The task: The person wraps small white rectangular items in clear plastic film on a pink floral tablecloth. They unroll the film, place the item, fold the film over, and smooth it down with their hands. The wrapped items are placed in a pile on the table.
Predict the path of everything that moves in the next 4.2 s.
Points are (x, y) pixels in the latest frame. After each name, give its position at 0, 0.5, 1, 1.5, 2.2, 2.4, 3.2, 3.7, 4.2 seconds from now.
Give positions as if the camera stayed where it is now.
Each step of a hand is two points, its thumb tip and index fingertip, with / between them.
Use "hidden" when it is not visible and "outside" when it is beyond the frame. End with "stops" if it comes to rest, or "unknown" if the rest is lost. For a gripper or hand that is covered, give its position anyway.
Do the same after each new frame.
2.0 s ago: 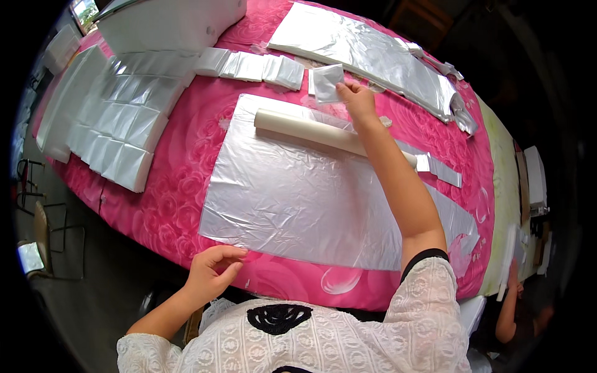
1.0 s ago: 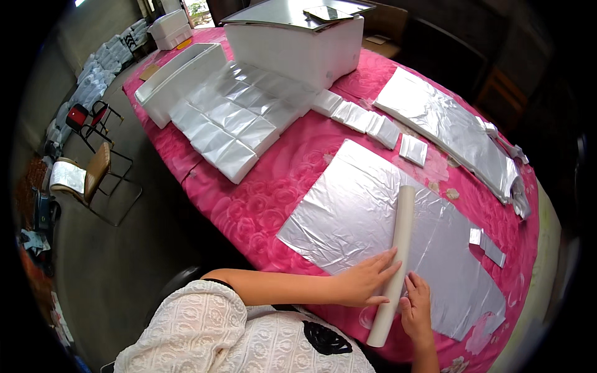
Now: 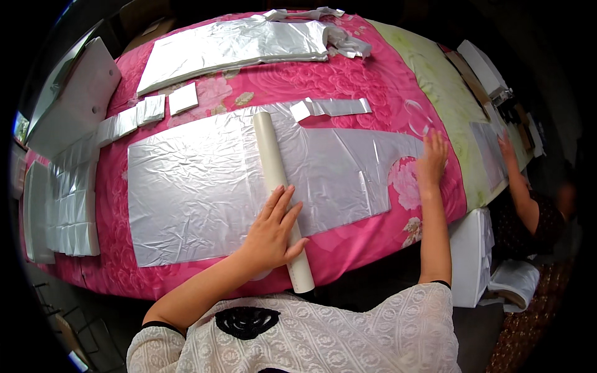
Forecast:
white plastic tube: (282, 200) (285, 198) (290, 199) (302, 196) (297, 200) stops
clear plastic bag: (257, 182) (257, 181) (260, 182) (255, 185) (254, 186) (253, 184) (249, 185) (249, 184) (244, 182)
left hand: (305, 240)/(298, 205) (309, 240)/(303, 208) (309, 225)/(306, 199) (183, 206)/(184, 209) (188, 216)/(188, 209) (187, 217)/(188, 209) (180, 214)/(182, 206) (161, 184)/(163, 174) (159, 191)/(162, 179)
right hand: (425, 147)/(426, 133) (427, 156)/(427, 150) (346, 188)/(355, 187) (311, 266)/(335, 247) (326, 212)/(326, 195) (321, 190)/(306, 163) (328, 198)/(327, 193) (235, 243)/(229, 225) (308, 266)/(327, 237)

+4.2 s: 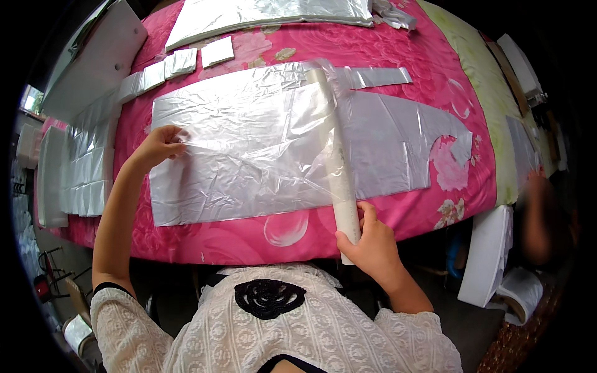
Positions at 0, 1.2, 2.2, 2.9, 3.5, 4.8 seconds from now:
white plastic tube: (337, 160) (341, 164) (341, 160) (341, 160) (341, 160) (178, 183)
clear plastic bag: (271, 145) (280, 142) (280, 137) (272, 115) (283, 141) (177, 158)
left hand: (182, 147)/(186, 135) (324, 183)/(320, 143) (324, 184)/(318, 146) (369, 57)/(347, 18) (253, 113)/(248, 78) (188, 248)/(170, 223)
right hand: (339, 235)/(360, 206) (331, 144)/(341, 143) (420, 9)/(409, 4) outside (494, 86)/(468, 78) (191, 206)/(175, 184)

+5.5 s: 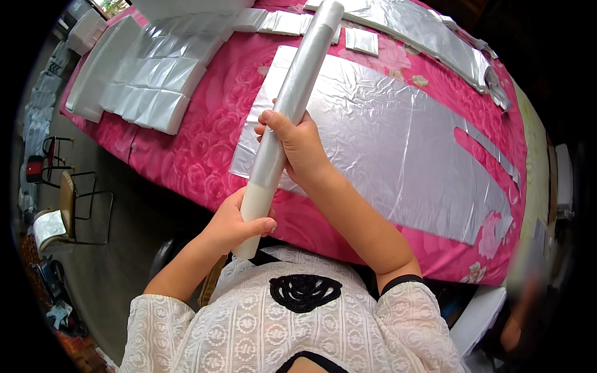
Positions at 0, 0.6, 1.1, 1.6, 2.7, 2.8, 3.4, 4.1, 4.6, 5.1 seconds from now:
white plastic tube: (283, 126) (289, 152) (287, 194) (287, 213) (355, 161) (355, 161) (395, 150) (382, 93) stops
clear plastic bag: (295, 93) (305, 124) (302, 175) (353, 152) (362, 150) (363, 150) (361, 167) (360, 166) (362, 170) (359, 176)
left hand: (272, 222)/(272, 196) (257, 200)/(267, 209) (238, 244)/(261, 256) (232, 264)/(252, 269) (337, 263)/(357, 218) (339, 263)/(358, 220) (343, 263)/(361, 224) (334, 259)/(354, 232) (337, 240)/(339, 225) (331, 201)/(355, 181)
right hand: (265, 112)/(275, 102) (276, 138)/(285, 133) (355, 110)/(355, 116) (404, 105)/(403, 109) (390, 137)/(395, 110) (379, 161)/(384, 130) (418, 176)/(416, 148) (394, 114)/(389, 92) (367, 204)/(358, 185) (369, 193)/(366, 181)

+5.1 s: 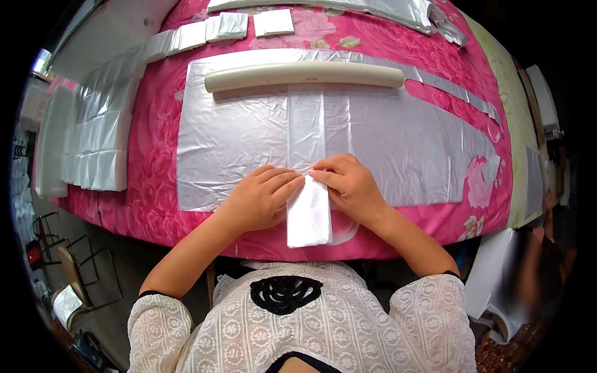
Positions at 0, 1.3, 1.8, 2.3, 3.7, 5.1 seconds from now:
clear plastic bag: (307, 170) (307, 131) (307, 169) (301, 142) (297, 144) (282, 23)
left hand: (287, 203)/(304, 176) (295, 171)/(296, 165) (290, 216)/(305, 181) (291, 153)/(268, 125) (289, 189)/(275, 153) (235, 249)/(233, 230)
right hand: (323, 184)/(315, 173) (335, 150)/(315, 132) (327, 186)/(318, 179) (321, 144)/(326, 156) (293, 149)/(292, 110) (296, 23)/(309, 24)

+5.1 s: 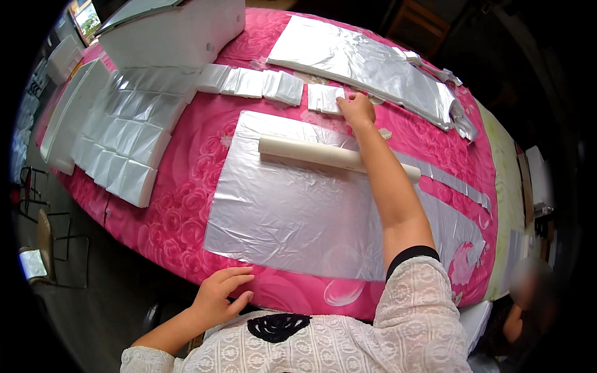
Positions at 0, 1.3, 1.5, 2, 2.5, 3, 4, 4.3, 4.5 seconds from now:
white plastic tube: (342, 158) (430, 249) (441, 250) (439, 259) (439, 259) (439, 259) (394, 247) (392, 240) (395, 247)
clear plastic bag: (336, 205) (336, 205) (336, 205) (336, 205) (336, 205) (336, 205) (325, 198) (318, 203) (311, 204)
left hand: (249, 295)/(252, 278) (398, 284)/(409, 250) (401, 278)/(417, 243) (281, 224)/(268, 183) (246, 220)/(233, 181) (243, 216)/(237, 179) (387, 249)/(402, 211) (406, 256)/(404, 250) (348, 238)/(347, 243)
right hand: (340, 100)/(350, 102) (483, 246)/(492, 241) (470, 236)/(479, 223) (430, 242)/(442, 224) (434, 232)/(447, 217) (483, 251)/(490, 245) (469, 244)/(472, 245) (398, 272)/(404, 266) (370, 302)/(387, 289)

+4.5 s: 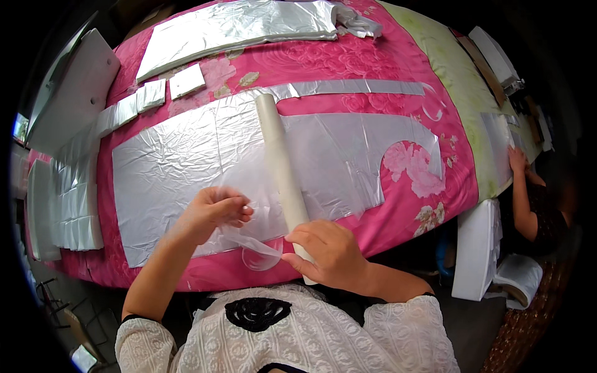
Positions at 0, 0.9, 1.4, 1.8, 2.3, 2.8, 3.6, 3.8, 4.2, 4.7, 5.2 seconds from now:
white plastic tube: (287, 186) (291, 188) (283, 185) (281, 180) (281, 180) (281, 180) (189, 218) (140, 231) (123, 226) (114, 229) (146, 230)
clear plastic bag: (247, 177) (235, 179) (234, 174) (233, 170) (232, 171) (230, 163) (221, 171) (185, 175) (155, 179) (170, 159) (189, 176)
left hand: (237, 198)/(245, 202) (267, 190)/(263, 151) unknown
right hand: (286, 258)/(297, 238) (304, 268)/(327, 260) (271, 119)/(280, 139) (356, 61)/(342, 59) (325, 24)/(317, 21) (113, 275)/(97, 230) (200, 306)/(186, 286) (167, 268)/(154, 244) (129, 247)/(113, 224) (117, 223)/(128, 199) (145, 217)/(154, 198)

